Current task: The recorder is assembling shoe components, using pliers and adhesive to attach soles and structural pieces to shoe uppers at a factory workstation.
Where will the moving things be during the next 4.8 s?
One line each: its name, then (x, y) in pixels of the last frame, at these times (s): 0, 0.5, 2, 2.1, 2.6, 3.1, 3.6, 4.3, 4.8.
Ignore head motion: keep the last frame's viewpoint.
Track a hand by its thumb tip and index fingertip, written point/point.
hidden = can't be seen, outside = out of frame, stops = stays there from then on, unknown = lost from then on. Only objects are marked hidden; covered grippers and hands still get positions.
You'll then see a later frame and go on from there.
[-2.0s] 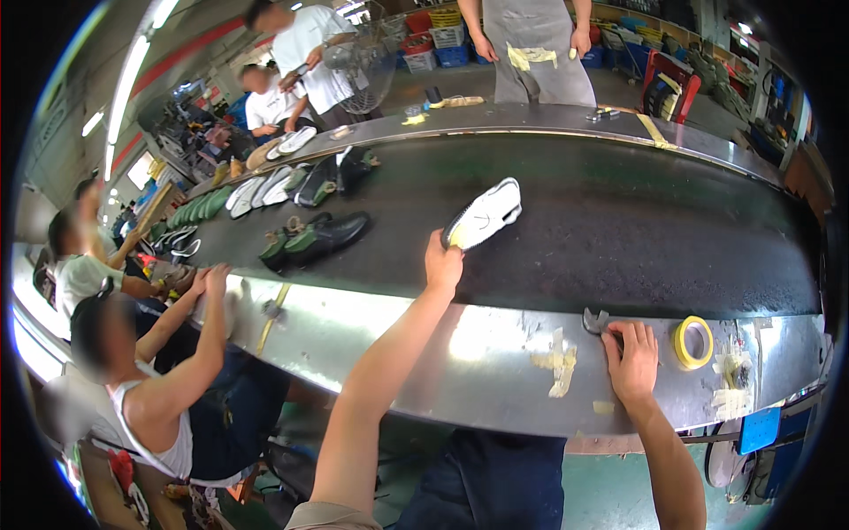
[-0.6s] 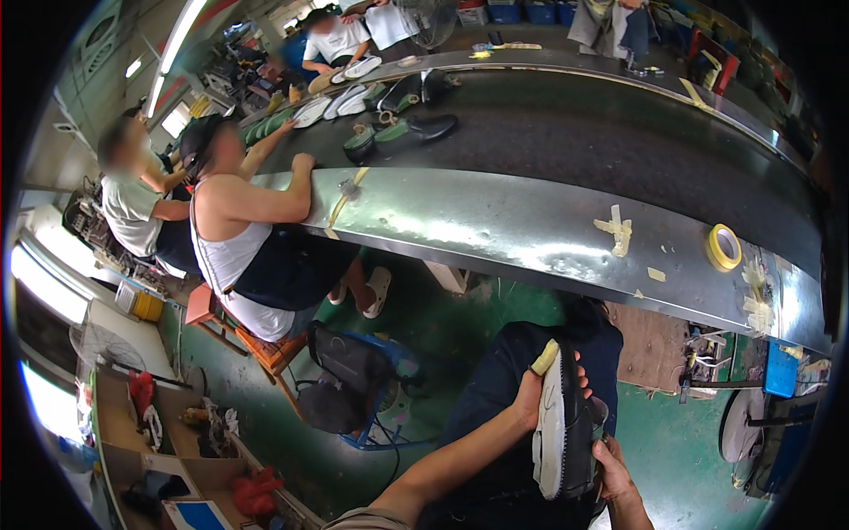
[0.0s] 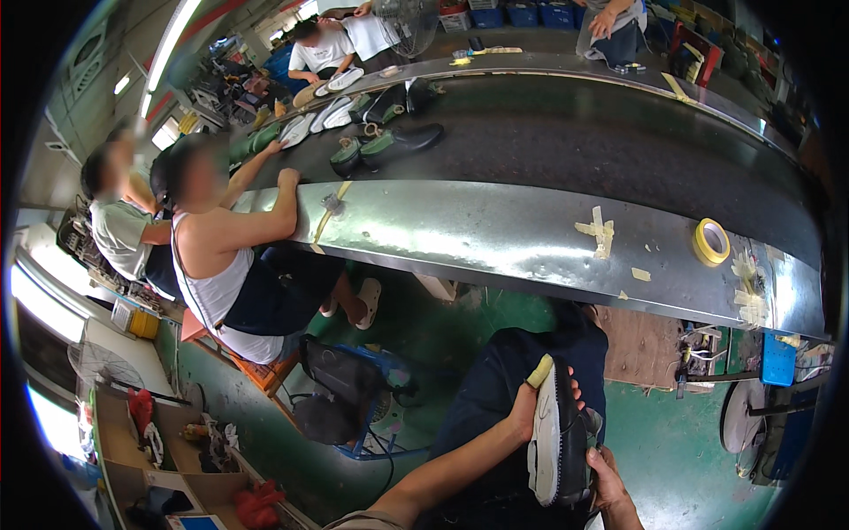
black shoe with white insole on green last: (558, 435) (553, 434) (565, 397) (558, 394) (547, 400) (557, 407) (539, 418) (546, 420) (539, 422)
metal lasting pliers: (594, 437) (587, 432) (599, 426) (593, 422) (571, 430) (614, 408) (607, 392) (592, 366) (599, 381)
left hand: (546, 365)/(570, 370) (538, 361)/(562, 370) (540, 377)/(559, 381) (536, 375)/(555, 380) (521, 388)/(533, 388) (537, 386)/(555, 388) (506, 400)/(538, 396) (510, 401)/(548, 398) (508, 398)/(543, 404)
right hand: (590, 448)/(577, 439) (586, 444)/(571, 439) (565, 440)/(585, 420) (559, 442)/(579, 423) (543, 460)/(555, 453) (600, 412)/(597, 407) (585, 397)/(589, 386) (562, 387)/(572, 372) (589, 366)/(578, 371)

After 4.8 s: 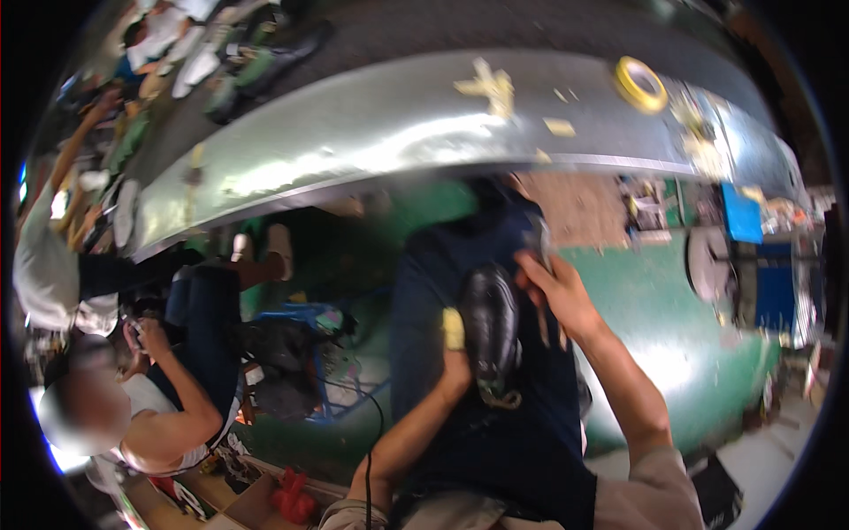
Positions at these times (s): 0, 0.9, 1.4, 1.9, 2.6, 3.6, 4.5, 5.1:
black shoe with white insole on green last: (491, 331) (505, 327) (503, 327) (507, 328) (503, 334) (501, 338) (512, 327) (512, 319)
metal lasting pliers: (544, 272) (552, 269) (533, 334) (534, 322) (543, 320) (496, 363) (539, 377) (544, 352)
left hand: (446, 314)/(489, 308) (485, 302)/(496, 251) (487, 292)/(496, 256) (500, 294)/(504, 258) (498, 286)/(508, 263) (484, 313)/(486, 271) (497, 331)/(518, 338) (501, 361)/(472, 322)
right hand: (526, 258)/(516, 264) (530, 284)/(537, 271) (527, 328)/(511, 325) (530, 309)/(517, 311) (539, 340)/(551, 327) (525, 372)/(522, 366) (520, 381)/(529, 384) (546, 369)/(558, 362)

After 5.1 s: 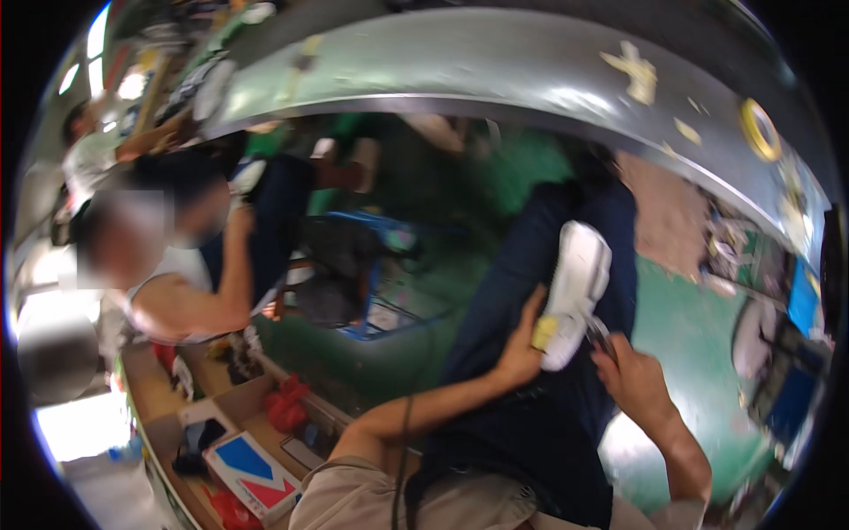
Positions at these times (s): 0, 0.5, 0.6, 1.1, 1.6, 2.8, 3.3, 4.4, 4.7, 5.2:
black shoe with white insole on green last: (574, 294) (565, 293) (570, 296) (564, 294) (558, 293) (526, 283) (573, 295) (573, 289) (573, 292) (585, 293)
metal lasting pliers: (600, 337) (596, 291) (594, 268) (586, 275) (574, 251) (622, 271) (594, 315) (600, 309) (573, 339) (584, 362)
left hand: (550, 333)/(536, 284) (528, 290)/(544, 248) (538, 289)/(553, 246) (546, 300)/(553, 234) (552, 287)/(550, 228) (509, 228)/(517, 218) (543, 268)/(554, 255) (554, 291)/(551, 257) (556, 298)/(549, 256) (563, 329)/(549, 262)
right hand: (596, 355)/(609, 352) (592, 314)/(605, 308) (591, 292)/(604, 288) (585, 290)/(591, 295) (571, 259)/(585, 253) (615, 289)/(618, 273) (592, 327)/(582, 328) (590, 341)/(596, 334) (569, 361)/(583, 356) (579, 368)/(580, 386)

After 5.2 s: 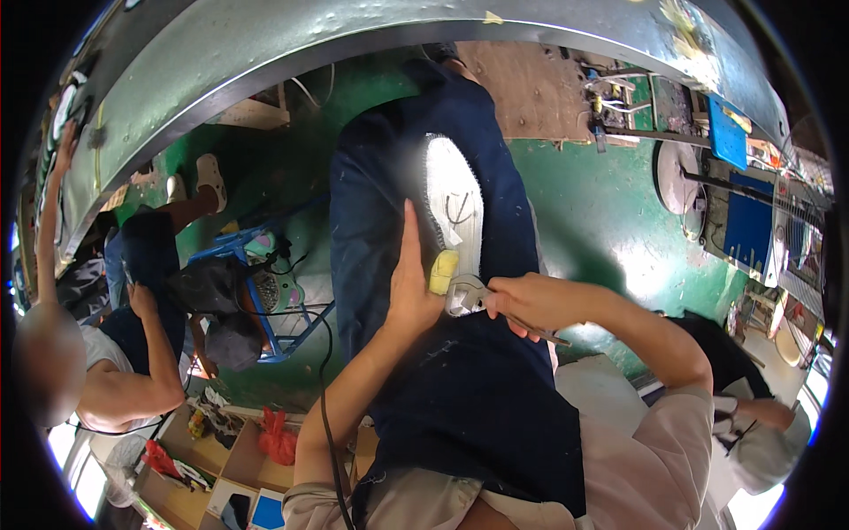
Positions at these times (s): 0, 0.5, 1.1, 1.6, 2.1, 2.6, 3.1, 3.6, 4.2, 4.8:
black shoe with white insole on green last: (454, 223) (454, 224) (443, 221) (439, 227) (436, 208) (430, 208) (423, 155) outside stops
metal lasting pliers: (488, 298) (460, 287) (479, 236) (477, 239) (521, 228) outside outside outside outside hidden
left hand: (455, 264)/(403, 201) (470, 302)/(403, 215) (399, 195)/(402, 177) (430, 204)/(418, 181) (375, 201)/(409, 188) (370, 180)/(415, 175) (413, 236)/(350, 177) (392, 238)/(378, 195) (380, 214)/(359, 179) (313, 181)/(303, 153)
right hand: (490, 301)/(502, 317) (474, 302)/(482, 285) (490, 234)/(486, 251) (481, 254)/(468, 247) (535, 211)/(507, 218) outside (429, 265)/(437, 191) outside outside unknown

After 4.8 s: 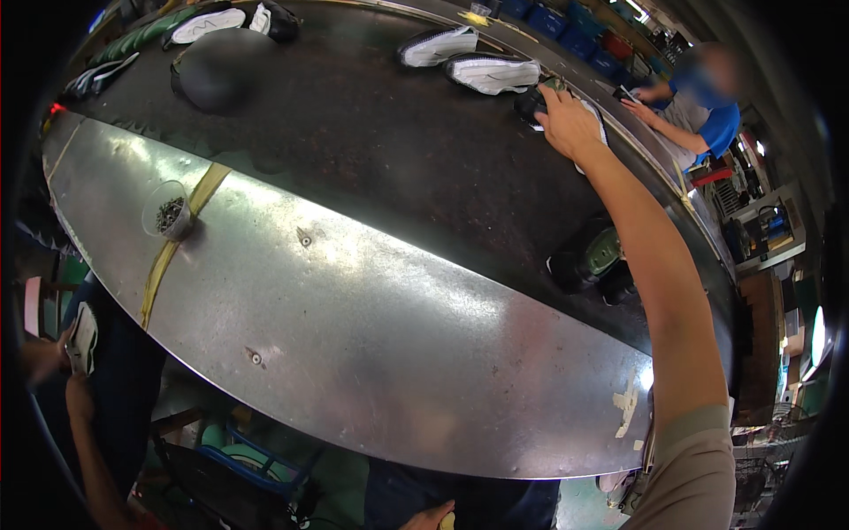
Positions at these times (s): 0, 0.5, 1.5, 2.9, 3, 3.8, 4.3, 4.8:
black shoe with white insole on green last: (541, 103) (572, 113) (587, 392) outside outside outside outside outside
left hand: (445, 518)/(449, 497) (140, 345)/(148, 333) (446, 524)/(458, 499) outside/(530, 514) outside/(530, 516) outside/(527, 519) outside/(532, 514) outside/(481, 508)
right hand: (534, 121)/(545, 103) (570, 102)/(589, 114) (653, 397)/(656, 356) (541, 521)/(553, 513) (542, 522)/(556, 515) outside outside outside

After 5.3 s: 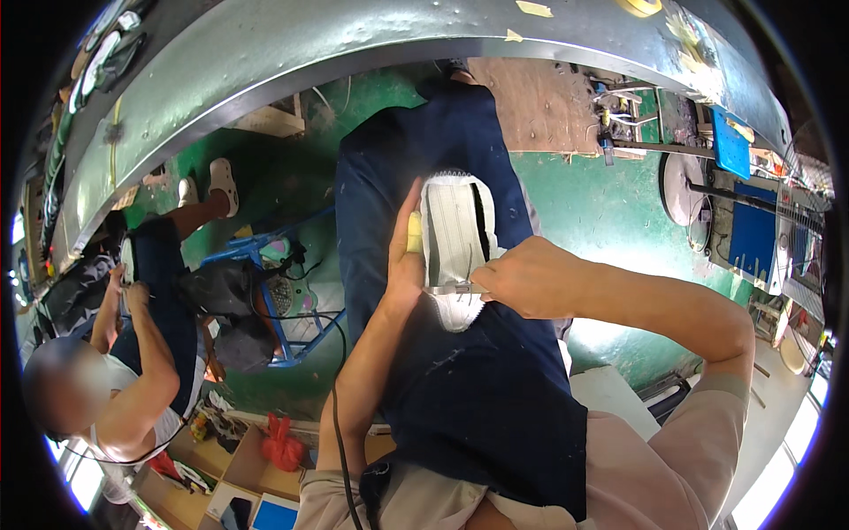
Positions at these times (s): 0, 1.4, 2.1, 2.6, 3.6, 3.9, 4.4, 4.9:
metal lasting pliers: (460, 288) (464, 243) (452, 217) (561, 175) (487, 242) (461, 260) (489, 241) (463, 265)
black shoe with white insole on green last: (458, 249) (443, 241) (452, 243) (465, 225) (460, 233) (455, 235) (445, 229) (445, 228)
left hand: (423, 215)/(420, 178) (426, 237)/(406, 195) (462, 253)/(402, 188) (425, 207)/(415, 168) (424, 232)/(419, 193) (422, 241)/(412, 203) (422, 248)/(411, 205) (427, 238)/(414, 207)
right hand: (497, 293)/(498, 286) (467, 262)/(485, 253) (466, 230)/(481, 219) (540, 199)/(531, 173) (506, 267)/(512, 260) (478, 287)/(497, 268) (494, 270)/(506, 263) (490, 286)/(502, 274)

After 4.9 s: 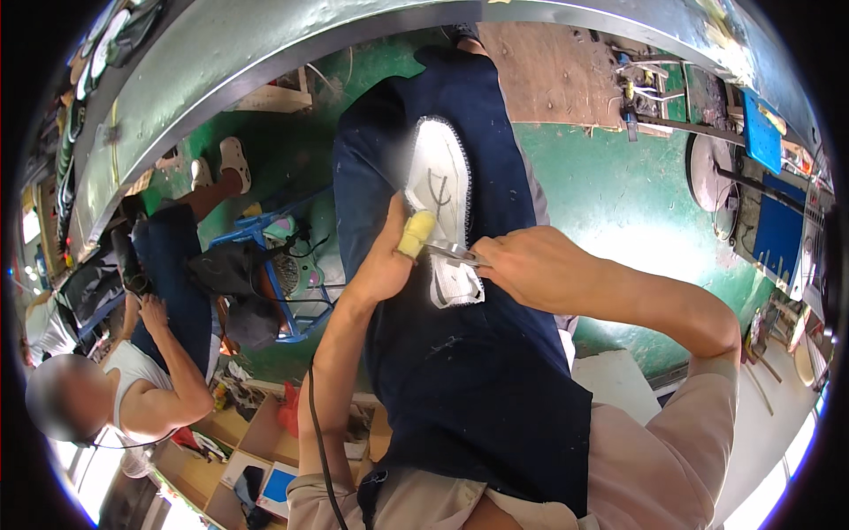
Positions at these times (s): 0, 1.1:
metal lasting pliers: (458, 253) (502, 283)
left hand: (422, 223)/(411, 189) (467, 283)/(396, 200)
right hand: (486, 277)/(499, 264) (522, 307)/(544, 292)

